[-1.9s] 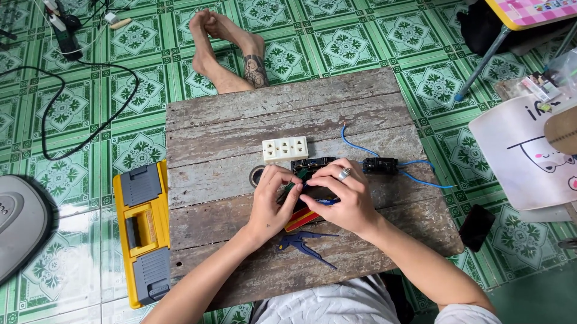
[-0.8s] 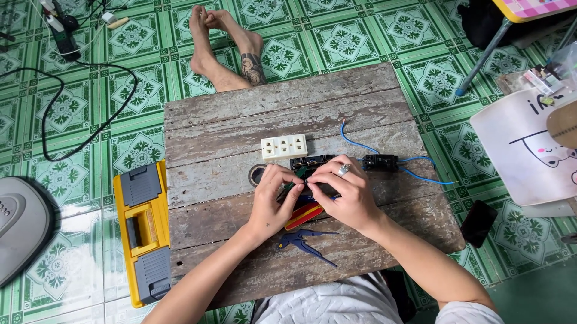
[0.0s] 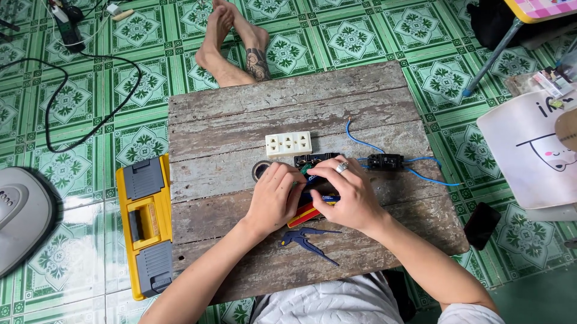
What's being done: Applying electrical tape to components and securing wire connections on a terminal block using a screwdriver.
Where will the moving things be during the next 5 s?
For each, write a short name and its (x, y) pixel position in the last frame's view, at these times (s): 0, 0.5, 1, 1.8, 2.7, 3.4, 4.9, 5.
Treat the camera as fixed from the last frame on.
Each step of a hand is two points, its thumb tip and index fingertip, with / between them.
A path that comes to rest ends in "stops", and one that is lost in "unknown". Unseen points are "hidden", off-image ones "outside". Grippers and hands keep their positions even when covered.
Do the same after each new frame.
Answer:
blue-handled flush cutters: (308, 191) (308, 191) (308, 191) (318, 194) (300, 185) (253, 178) (247, 179) (247, 179)
black socket base with brass terminals: (316, 159) (316, 159) (316, 159) (327, 165) (313, 161) stops
tiny piece of wire: hidden hidden hidden hidden (361, 161) (361, 163) hidden (328, 174)
left hand: (305, 180)/(304, 181) (306, 183)/(305, 183) (293, 184)/(296, 184) (313, 182)/(316, 181) (291, 180)/(288, 171) (249, 182)/(250, 174) (311, 188)/(317, 186) (310, 186)/(314, 183)
right hand: (315, 188)/(309, 176) (315, 190)/(314, 191) (355, 152)/(358, 148) (362, 157)/(369, 147) (357, 160)/(360, 150) (358, 161)/(360, 154) (335, 172)/(334, 166) (330, 174)/(329, 172)

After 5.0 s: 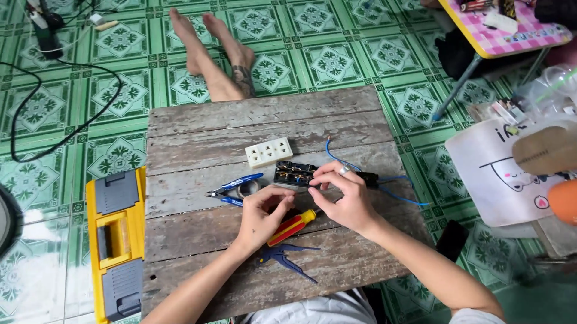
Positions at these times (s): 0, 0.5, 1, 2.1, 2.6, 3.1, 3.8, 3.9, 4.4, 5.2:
tiny piece of wire: (308, 186) (293, 192) (291, 194) (290, 198) stops
right hand: (310, 187)/(309, 185) (298, 196)/(296, 195) stops

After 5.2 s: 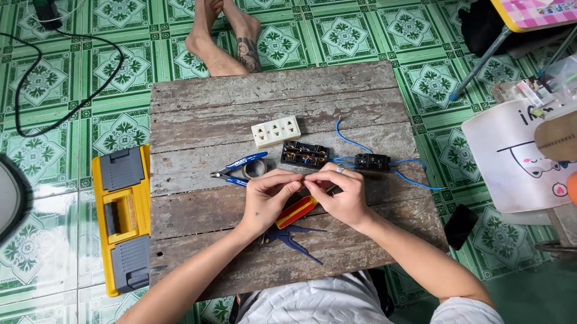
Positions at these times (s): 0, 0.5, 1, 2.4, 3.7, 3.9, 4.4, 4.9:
left hand: (302, 182)/(304, 176) (298, 179)/(302, 176) (299, 180)/(302, 178) (304, 185)/(304, 182) (262, 159)/(290, 154) (256, 162)/(291, 147) (247, 165)/(286, 141) (262, 196)/(290, 141)
right hand: (307, 180)/(306, 181) (305, 184)/(303, 184) (306, 184)/(304, 184) (305, 189)/(308, 192) (308, 189)/(303, 183) (296, 203)/(295, 194) (291, 210)/(285, 194) (293, 209)/(286, 191)

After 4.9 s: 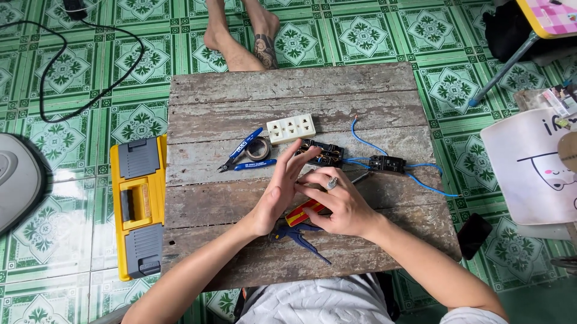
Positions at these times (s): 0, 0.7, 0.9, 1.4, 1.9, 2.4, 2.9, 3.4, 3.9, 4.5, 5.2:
left hand: (275, 192)/(303, 139) (305, 173)/(309, 156) (306, 173)/(312, 163) (296, 175)/(305, 162) (298, 176)/(307, 163) (299, 176)/(308, 162) (300, 175)/(308, 162) (298, 171)/(306, 159) (302, 172)/(311, 163) (301, 170)/(310, 164) (284, 162)/(291, 156)
right hand: (303, 207)/(297, 189) (312, 198)/(309, 171) (314, 197)/(311, 174) (330, 186)/(317, 182) (324, 188)/(321, 187) (337, 165)/(337, 163) (403, 156)/(397, 142) (409, 166)/(400, 153) (406, 167)/(394, 157) (397, 173)/(389, 161) (373, 169)/(365, 168)

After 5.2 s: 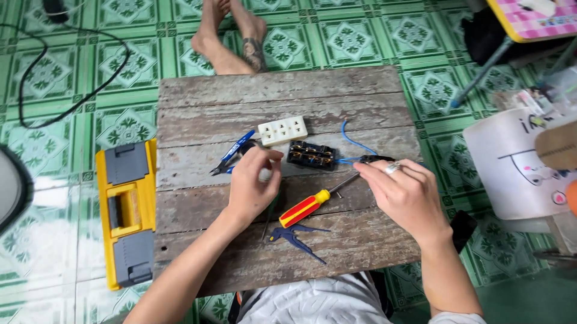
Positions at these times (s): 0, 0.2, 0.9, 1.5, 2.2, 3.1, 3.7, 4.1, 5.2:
tiny piece of wire: hidden hidden hidden hidden (303, 182) (306, 187) (305, 188) (304, 188) (306, 194)
left hand: (276, 162)/(283, 156) (279, 166)/(279, 167) (288, 177)/(280, 176) (292, 185)/(292, 177) (300, 189)/(302, 183) (304, 191)/(304, 188) (302, 186)/(302, 187) (298, 185)/(298, 186) (306, 198)/(304, 195)
right hand: (363, 168)/(356, 167) (330, 173)/(326, 172) (311, 176)/(304, 179) (306, 179)/(298, 178) (308, 186)/(308, 183) (308, 191)/(307, 189) (308, 192)/(308, 191) (309, 192)/(308, 190) (307, 197)/(308, 194)

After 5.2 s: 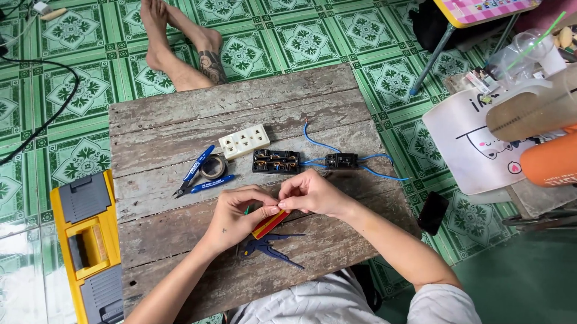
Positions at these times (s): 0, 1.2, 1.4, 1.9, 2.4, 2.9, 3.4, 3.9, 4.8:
left hand: (279, 210)/(277, 206) (273, 215)/(274, 210) (268, 214)/(270, 212) (269, 205)/(274, 200) (271, 198)/(274, 191) stops

